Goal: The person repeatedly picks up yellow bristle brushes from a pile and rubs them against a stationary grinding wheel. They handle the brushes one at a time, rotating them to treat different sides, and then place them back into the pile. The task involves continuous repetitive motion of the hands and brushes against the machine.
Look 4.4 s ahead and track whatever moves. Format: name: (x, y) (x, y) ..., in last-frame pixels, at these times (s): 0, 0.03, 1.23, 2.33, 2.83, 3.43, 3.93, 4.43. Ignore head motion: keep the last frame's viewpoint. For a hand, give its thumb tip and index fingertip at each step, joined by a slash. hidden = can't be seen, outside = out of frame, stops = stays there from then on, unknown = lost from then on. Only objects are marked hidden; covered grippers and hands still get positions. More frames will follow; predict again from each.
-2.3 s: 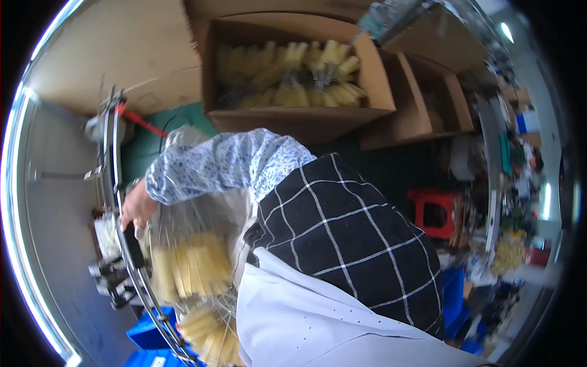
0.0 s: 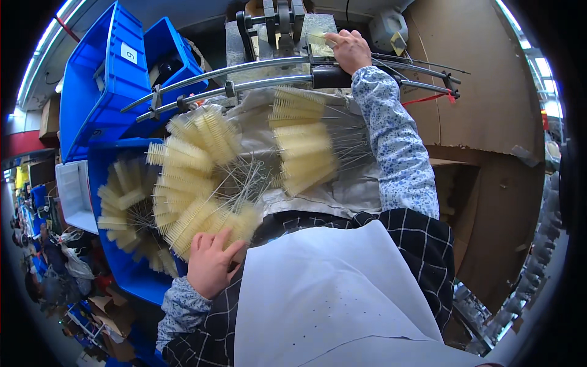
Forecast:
yellow bristle bottle brush: (325, 39) (325, 40) (324, 36) (306, 35) (267, 38) (339, 33) (308, 100) (298, 103)
yellow bristle bottle brush: (217, 229) (218, 229) (184, 225) (173, 209) (184, 201) (182, 186) (259, 142) (328, 43)
sliding carriage with black grip: (334, 77) (334, 77) (334, 77) (304, 78) (263, 84) (346, 74) (335, 78) (335, 78)
left hand: (235, 262)/(242, 243) (235, 261)/(241, 242) (170, 251)/(152, 236) (151, 244)/(135, 226) (167, 233)/(150, 211) (155, 225)/(143, 210) (221, 172)/(214, 149) (192, 234)/(185, 200)
right hand: (337, 44)/(327, 35) (336, 44)/(327, 35) (331, 39)/(321, 33) (331, 46)/(331, 35) (297, 45)/(296, 39) (368, 36)/(369, 32) (354, 96)/(343, 75) (341, 48)/(333, 41)

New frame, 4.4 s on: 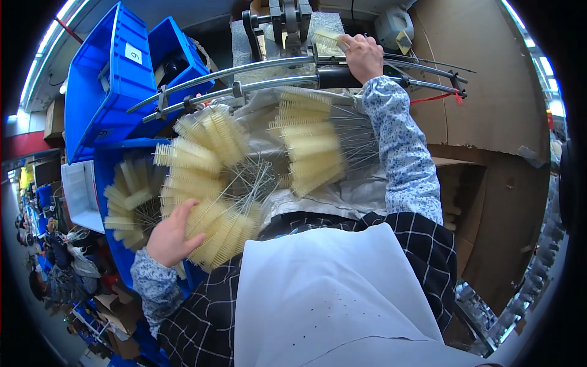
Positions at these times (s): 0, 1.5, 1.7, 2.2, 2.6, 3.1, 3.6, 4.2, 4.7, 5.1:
yellow bristle bottle brush: (334, 41) (311, 33) (281, 35) (306, 32) (341, 29) (302, 106) stops
yellow bristle bottle brush: (202, 217) (174, 196) (175, 195) (181, 174) (203, 183) (268, 144) (327, 39) (326, 34) (329, 33) (316, 33)
yellow bristle bottle brush: hidden hidden hidden hidden hidden hidden (206, 226) (192, 210) (186, 201) (180, 200)
sliding carriage with black grip: (341, 77) (313, 80) (285, 82) (311, 77) (352, 74) (337, 78) (337, 78) (337, 78) (338, 78) (320, 77)
left hand: (200, 235)/(193, 201) (150, 223)/(135, 203) (153, 221)/(139, 201) (150, 209)/(138, 193) (166, 201)/(156, 181) (253, 158)/(247, 136) (205, 245)/(194, 218) (177, 229)/(168, 211) (169, 226)/(157, 205) (159, 230)/(147, 208)
right hand: (348, 47)/(340, 40) (337, 44)/(338, 35) (312, 44)/(312, 39) (335, 44)/(334, 37) (379, 34)/(376, 29) (293, 148)/(279, 128) (343, 46)/(336, 36) (342, 38)/(329, 30) (356, 43)/(361, 29) (344, 44)/(345, 33)

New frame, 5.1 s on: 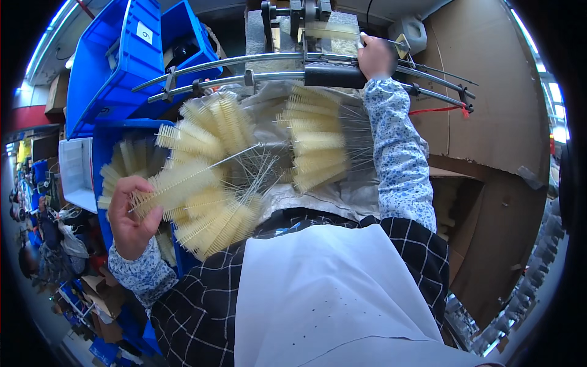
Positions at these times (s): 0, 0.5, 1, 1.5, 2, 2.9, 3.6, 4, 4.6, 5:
yellow bristle bottle brush: (334, 31) (290, 29) (355, 32) (329, 86) (310, 113) stops
yellow bristle bottle brush: (182, 183) (186, 177) (182, 170) (256, 138) (349, 40) (344, 32) (346, 32) (348, 33) (291, 29) (332, 30)
yellow bristle bottle brush: hidden hidden hidden hidden hidden (208, 206) (195, 193) (183, 192) (183, 192) (176, 182)
sliding carriage with black grip: (334, 75) (282, 76) (358, 76) (354, 76) (354, 76) (354, 76) (354, 76) (353, 78) (283, 76) (332, 75)
left hand: (157, 212)/(146, 188) (159, 205)/(149, 182) (147, 200)/(137, 181) (220, 152)/(216, 132) (224, 258)/(226, 221) (214, 232)/(231, 204) (182, 216)/(169, 187) (155, 210)/(138, 178) (161, 211)/(144, 175) (146, 202)/(135, 170)
right hand: (360, 46)/(363, 36) (320, 42)/(321, 34) (385, 42)/(385, 36) (380, 93)/(370, 77) (361, 47)/(356, 39) (356, 35)/(345, 28) (354, 38)/(354, 23) (374, 47)/(378, 37) (322, 40)/(321, 35) (361, 46)/(362, 37)

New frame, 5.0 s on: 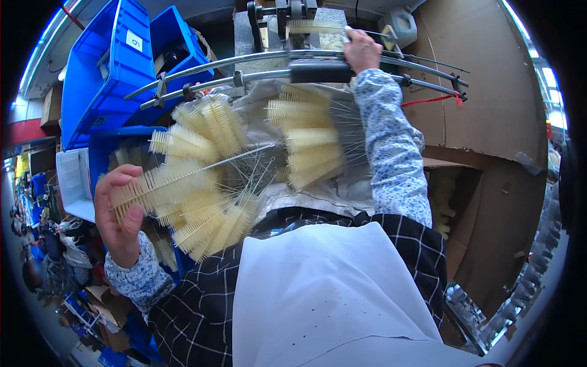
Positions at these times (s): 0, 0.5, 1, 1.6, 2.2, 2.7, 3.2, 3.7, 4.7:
yellow bristle bottle brush: (319, 27) (361, 33) (304, 164) stops
yellow bristle bottle brush: (167, 185) (218, 176) (276, 121) (331, 33) (331, 34) (332, 34) (331, 33) (339, 29) (278, 28)
yellow bristle bottle brush: hidden hidden hidden hidden (208, 214) (206, 213) (193, 211) (190, 204) (194, 193)
sliding carriage with black grip: (321, 72) (353, 71) (342, 72) (342, 72) (342, 72) (342, 72) (342, 72) (346, 73) (272, 74)
left hand: (139, 207)/(128, 176) (178, 195)/(171, 170) (238, 195)/(232, 161) (218, 241)/(228, 215) (199, 234)/(196, 200) (194, 232)/(192, 207) (173, 229)/(163, 208) (173, 224)/(162, 199) (170, 215)/(159, 188)
right hand: (349, 41)/(350, 32) (396, 43)/(389, 38) (300, 131)/(287, 110) (341, 39)/(335, 31) (342, 39)/(335, 31) (339, 38)/(335, 33) (339, 38)/(333, 31) (363, 42)/(369, 27) (308, 40)/(309, 29)

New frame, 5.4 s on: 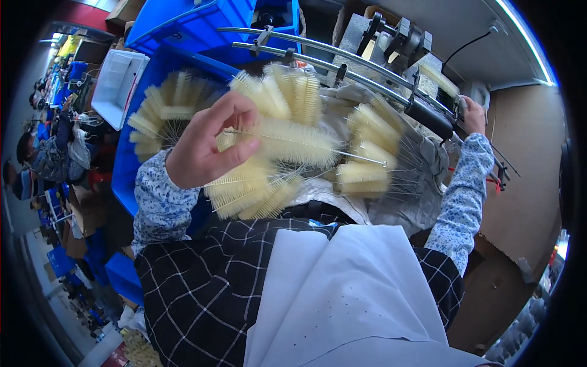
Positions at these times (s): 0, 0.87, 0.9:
yellow bristle bottle brush: (440, 80) (366, 153) (366, 153)
yellow bristle bottle brush: (289, 142) (430, 81) (429, 80)
left hand: (249, 145)/(248, 121) (251, 225)/(255, 203) (253, 228)/(257, 205)
right hand: (468, 103)/(466, 96) (439, 93)/(438, 81) (439, 92)/(437, 80)

